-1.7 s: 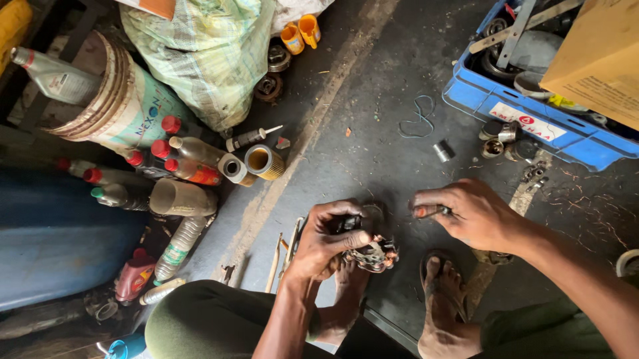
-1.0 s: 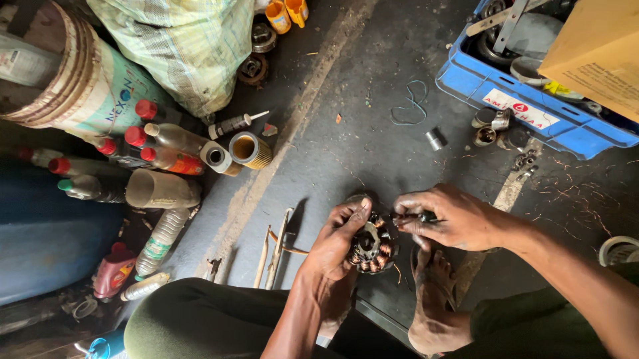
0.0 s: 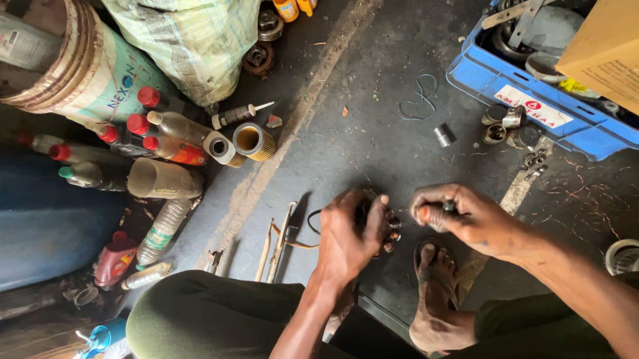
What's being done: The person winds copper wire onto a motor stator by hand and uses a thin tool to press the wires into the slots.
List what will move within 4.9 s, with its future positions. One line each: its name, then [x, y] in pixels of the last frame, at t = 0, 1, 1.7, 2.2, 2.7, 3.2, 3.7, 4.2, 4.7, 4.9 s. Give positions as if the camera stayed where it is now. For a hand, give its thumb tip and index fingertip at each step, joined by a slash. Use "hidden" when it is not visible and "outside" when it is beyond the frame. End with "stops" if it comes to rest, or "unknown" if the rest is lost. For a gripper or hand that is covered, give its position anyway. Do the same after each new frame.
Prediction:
motor stator with copper coils: [377, 225] [346, 230] [354, 218] [353, 209] [378, 205] [383, 211] [379, 212] [377, 214] [383, 222] [385, 228]
small green-handled screwdriver: [447, 206] [475, 200] [492, 161] [637, 181] outside [534, 176] [478, 211] [434, 198] [423, 207] [424, 206]
thin copper wire strand: [400, 246] [399, 205] hidden hidden hidden hidden [418, 228] [420, 233] [416, 250] [413, 265]
left hand: [384, 200]/[373, 199] [348, 189]/[349, 208] [361, 198]/[349, 189] [342, 174]/[355, 182] [377, 195]/[378, 175] [389, 208]/[387, 182] [391, 217]/[387, 193] [386, 222]/[387, 192] [389, 232]/[390, 202] [390, 240]/[396, 209]
right hand: [417, 220]/[425, 228] [451, 207]/[450, 208] [471, 169]/[471, 164] [605, 187]/[613, 184] outside [549, 180]/[539, 155] [445, 219]/[437, 206] [453, 237]/[420, 194] [446, 239]/[413, 207] [448, 236]/[418, 206]

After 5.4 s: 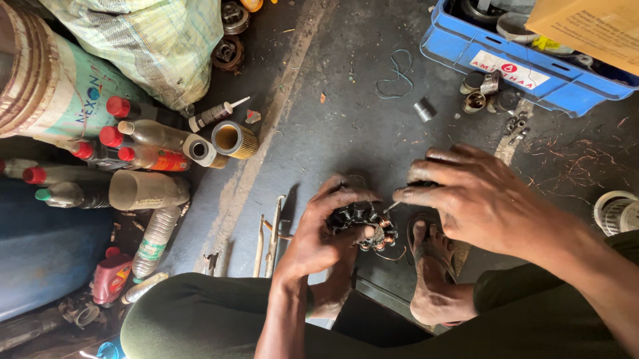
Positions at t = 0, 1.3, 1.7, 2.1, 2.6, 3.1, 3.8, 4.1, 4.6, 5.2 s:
small green-handled screwdriver: [409, 191] [409, 205] [409, 205] [405, 204] [403, 211] [403, 212] [419, 176] [408, 181] [398, 195] [403, 196]
left hand: [372, 234]/[377, 201] [377, 241]/[382, 209] [375, 241]/[381, 208] [370, 239]/[377, 205] [372, 234]/[375, 204] [374, 228]/[375, 201] [387, 220]/[386, 206] [374, 199]/[374, 176] [376, 202]/[374, 198] [364, 199]/[367, 196]
right hand: [445, 222]/[403, 196] [447, 235]/[404, 209] [442, 236]/[404, 211] [448, 231]/[403, 207] [441, 227]/[399, 207] [426, 213]/[406, 214] [406, 186]/[415, 175] [386, 223]/[393, 200] [401, 209]/[397, 197] [411, 212]/[398, 204]

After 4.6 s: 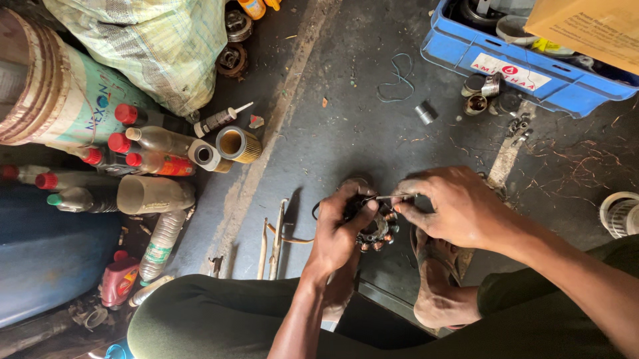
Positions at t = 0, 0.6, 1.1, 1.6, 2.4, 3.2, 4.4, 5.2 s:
motor stator with copper coils: [371, 222] [358, 230] [345, 229] [351, 220] [344, 213] [348, 220] [355, 227] [337, 210]
small green-handled screwdriver: [397, 196] [403, 197] [441, 148] [473, 129] [412, 185] [421, 162] [429, 183] [452, 176]
thin copper wire strand: hidden hidden [376, 231] [384, 211] [381, 200] hidden hidden [400, 192]
left hand: [375, 203]/[373, 200] [363, 201]/[367, 198] [355, 205]/[356, 199] [353, 196]/[355, 190] [343, 186]/[349, 186] [349, 190]/[357, 188] [362, 199]/[363, 193] [335, 181]/[341, 182]
right hand: [400, 211]/[396, 198] [410, 213]/[398, 206] [454, 179]/[437, 164] [459, 152]/[465, 130] [397, 204]/[403, 195] [406, 180]/[397, 169] [412, 191]/[410, 190] [434, 197]/[436, 198]

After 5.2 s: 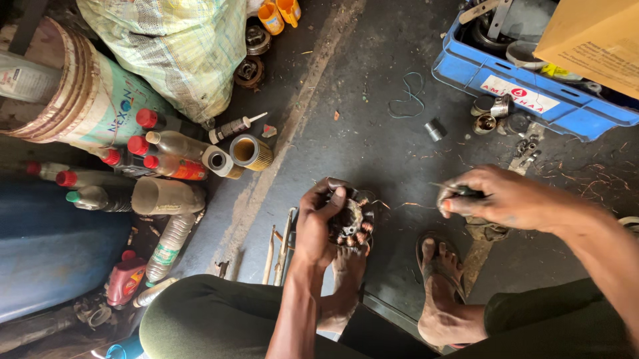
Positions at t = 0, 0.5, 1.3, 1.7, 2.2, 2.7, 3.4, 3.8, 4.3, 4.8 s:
motor stator with copper coils: [348, 217] [353, 232] [334, 217] [334, 211] [355, 227] [361, 229] [360, 230] [357, 229] [364, 220] [376, 224]
small green-handled screwdriver: [461, 190] [465, 169] [465, 174] [481, 179] [467, 200] [420, 230] [434, 227] [411, 243] [422, 218] [426, 212]
thin copper wire strand: [409, 204] [396, 209] [402, 196] [405, 189] hidden hidden [352, 182] [380, 246] [389, 232] [390, 205]
left hand: [348, 190]/[353, 191] [360, 203]/[367, 199] [329, 186]/[338, 191] [321, 182]/[330, 186] [355, 195]/[361, 196] [361, 197]/[369, 197] [361, 196]/[372, 200] [347, 194]/[367, 193] [359, 190]/[374, 190] [359, 196]/[382, 198]
right hand: [443, 210]/[445, 211] [447, 186]/[451, 186] [446, 188]/[442, 190] [457, 193]/[451, 189] [434, 201]/[423, 189] [426, 228]/[397, 224] [406, 233]/[403, 233] [414, 239]/[389, 230] [394, 217]/[392, 220] [408, 212]/[403, 208]

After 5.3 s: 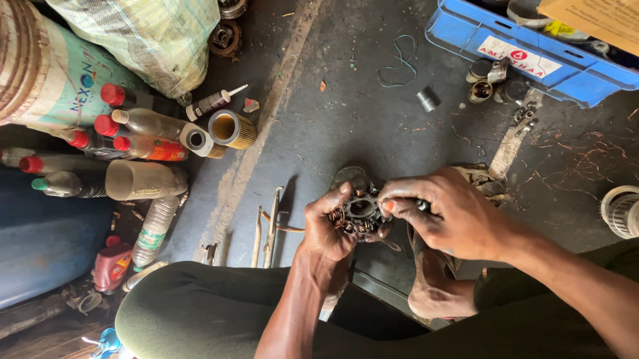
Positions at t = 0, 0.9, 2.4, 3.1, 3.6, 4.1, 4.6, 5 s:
motor stator with copper coils: [360, 211] [361, 186] [331, 182] [365, 192] [365, 185] [385, 192] [388, 201] [378, 214]
small green-handled screwdriver: [421, 205] [448, 185] [470, 206] [482, 139] [462, 171] [423, 161] [420, 165] [417, 169]
thin copper wire strand: [377, 200] [390, 185] [392, 198] [404, 165] hidden hidden hidden hidden
left hand: [342, 184]/[370, 182] [399, 212]/[366, 167] [358, 182]/[306, 145] [388, 206]/[351, 152] [375, 204]/[346, 151] [399, 198]/[373, 156] [377, 183]/[381, 171] [372, 179]/[376, 187]
right hand: [390, 210]/[384, 207] [414, 189]/[405, 188] [442, 214]/[428, 214] [492, 160]/[453, 138] [483, 171]/[438, 140] [414, 163]/[404, 156] [401, 167]/[395, 159] [407, 184]/[393, 169]

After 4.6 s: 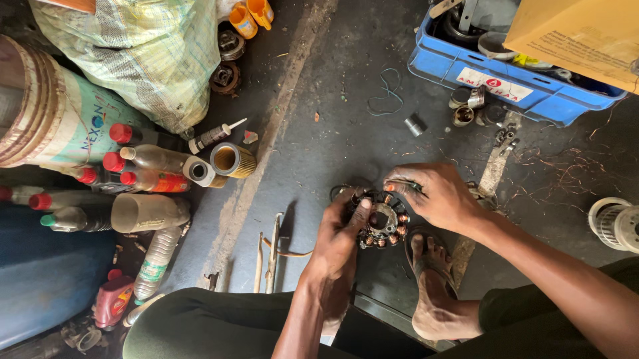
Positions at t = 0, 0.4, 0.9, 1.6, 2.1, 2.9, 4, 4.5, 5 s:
motor stator with copper coils: [380, 219] [371, 231] [346, 225] [343, 225] [332, 228] [362, 230] [360, 237] [357, 219] [358, 233]
small green-handled screwdriver: [407, 184] [407, 188] [418, 187] [433, 190] [435, 174] [405, 201] [432, 172] [456, 180] [448, 173]
thin copper wire strand: hidden hidden [382, 202] [388, 205] hidden hidden [393, 197] [403, 196] hidden
left hand: [369, 203]/[372, 191] [363, 199]/[367, 206] [348, 195]/[348, 211] [338, 190]/[340, 205] [332, 197]/[335, 197] [356, 198]/[365, 205] [368, 214]/[365, 212] [357, 202]/[351, 202] [363, 207]/[367, 209]
right hand: [390, 187]/[385, 179] [398, 202]/[384, 189] [402, 199]/[397, 199] [417, 204]/[414, 205] [416, 185]/[416, 189] [390, 209]/[389, 200] [415, 185]/[411, 184] [434, 197]/[430, 201] [431, 181]/[419, 175]

